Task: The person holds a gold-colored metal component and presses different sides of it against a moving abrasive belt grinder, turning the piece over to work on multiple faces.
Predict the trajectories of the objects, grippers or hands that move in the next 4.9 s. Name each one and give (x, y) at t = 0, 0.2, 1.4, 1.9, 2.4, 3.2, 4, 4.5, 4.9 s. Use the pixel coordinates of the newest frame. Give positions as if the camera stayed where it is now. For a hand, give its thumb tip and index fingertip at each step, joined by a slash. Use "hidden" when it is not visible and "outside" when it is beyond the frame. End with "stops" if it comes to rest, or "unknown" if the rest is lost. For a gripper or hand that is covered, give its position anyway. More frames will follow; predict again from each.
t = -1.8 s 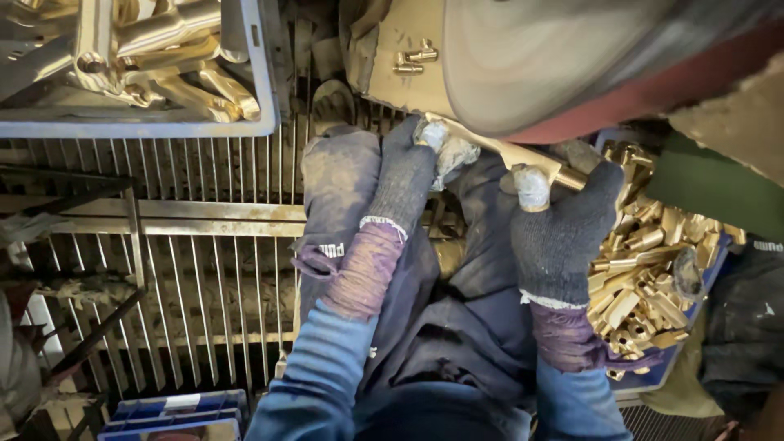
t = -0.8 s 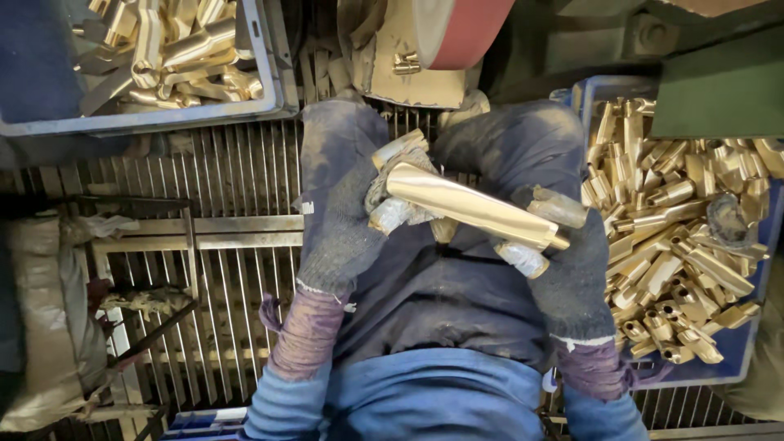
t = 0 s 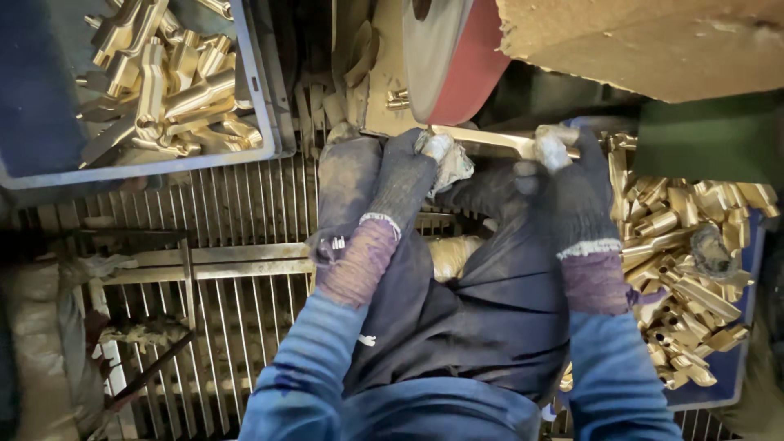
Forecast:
gold-colored brass faucet spout: (492, 140) (489, 147) (463, 154) (443, 147) (437, 142) (447, 144) (454, 283) (441, 195) (434, 172)
left hand: (443, 144)/(444, 146) (436, 158)/(434, 150) (419, 131)/(430, 128) (409, 127)/(419, 130) (404, 132)/(411, 138) (410, 119)/(421, 124) (417, 216)/(418, 185) (408, 153)/(416, 144) (411, 136)/(416, 131)
right hand: (544, 139)/(549, 131) (544, 159)/(542, 156) (448, 158)/(467, 143) (429, 141)/(448, 146) (421, 134)/(436, 129) (437, 142)/(449, 151) (509, 341)/(461, 297) (449, 207)/(432, 194) (439, 172)/(422, 168)

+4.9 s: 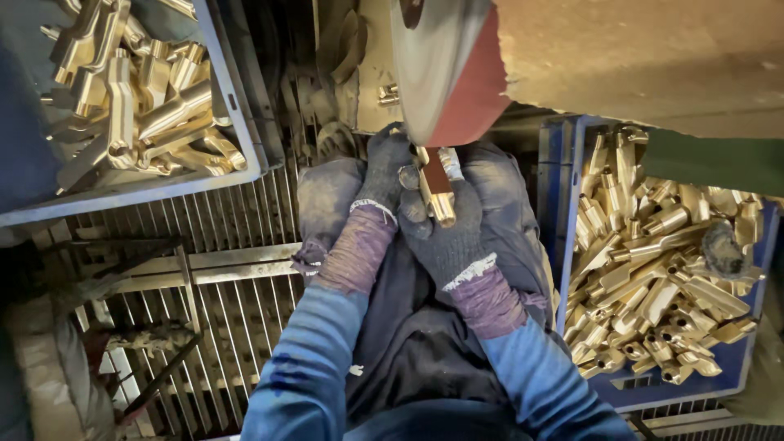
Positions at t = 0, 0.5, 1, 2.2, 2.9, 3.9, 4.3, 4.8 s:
gold-colored brass faucet spout: (434, 179) (431, 173) (435, 165) (448, 252) (443, 297) (456, 243) (473, 219) (467, 172)
left hand: (409, 133)/(413, 128) (412, 122)/(417, 122) (412, 121)/(419, 122) (408, 172)/(414, 150) (407, 257)/(396, 223) (390, 193)/(395, 171) (403, 180)/(412, 156) (404, 151)/(404, 128)
right hand: (437, 192)/(419, 187) (399, 177)/(414, 145) (410, 170)/(408, 136) (472, 238)/(424, 231) (455, 366)/(459, 279) (485, 243)/(433, 239) (489, 284)/(499, 238) (467, 210)/(496, 190)

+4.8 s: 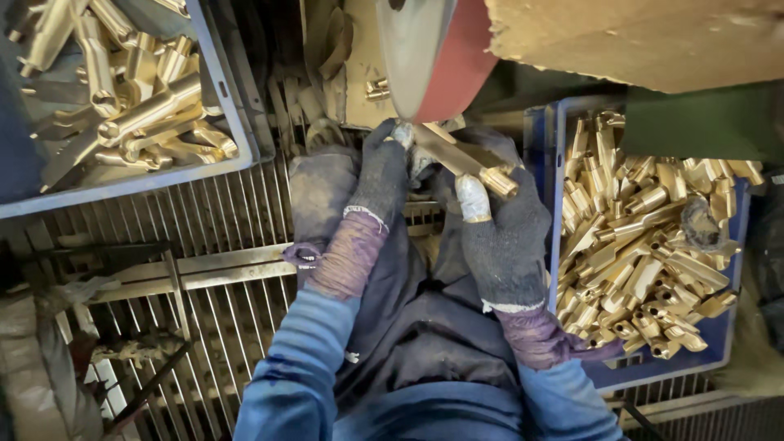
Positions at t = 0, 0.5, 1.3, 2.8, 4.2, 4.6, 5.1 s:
gold-colored brass faucet spout: (458, 157) (435, 147) (420, 141) (451, 281) (422, 164) (419, 162) (426, 154)
left hand: (396, 143)/(394, 121) (384, 142)/(381, 125) (387, 134)/(394, 132) (409, 227)/(417, 195) (388, 130)/(399, 138) (387, 130)/(395, 135) (392, 120)/(397, 116)
right hand: (462, 183)/(488, 165) (416, 153)/(435, 139) (407, 139)/(423, 134) (494, 290)/(447, 281) (388, 175)/(401, 133) (396, 140)/(392, 119) (400, 164)/(407, 143)

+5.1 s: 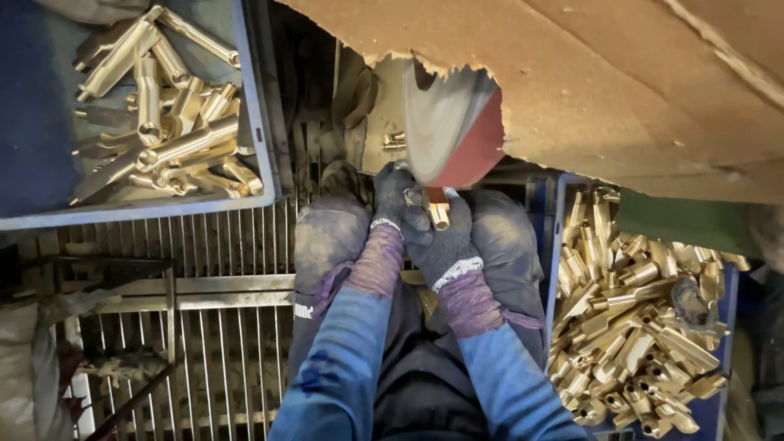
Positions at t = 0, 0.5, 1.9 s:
gold-colored brass faucet spout: (436, 205) (450, 315) (301, 204)
left hand: (405, 165)/(410, 161) (414, 252)/(419, 221) (218, 230)/(207, 205)
right hand: (413, 220)/(422, 201) (471, 310)/(423, 304) (474, 319)/(455, 281)

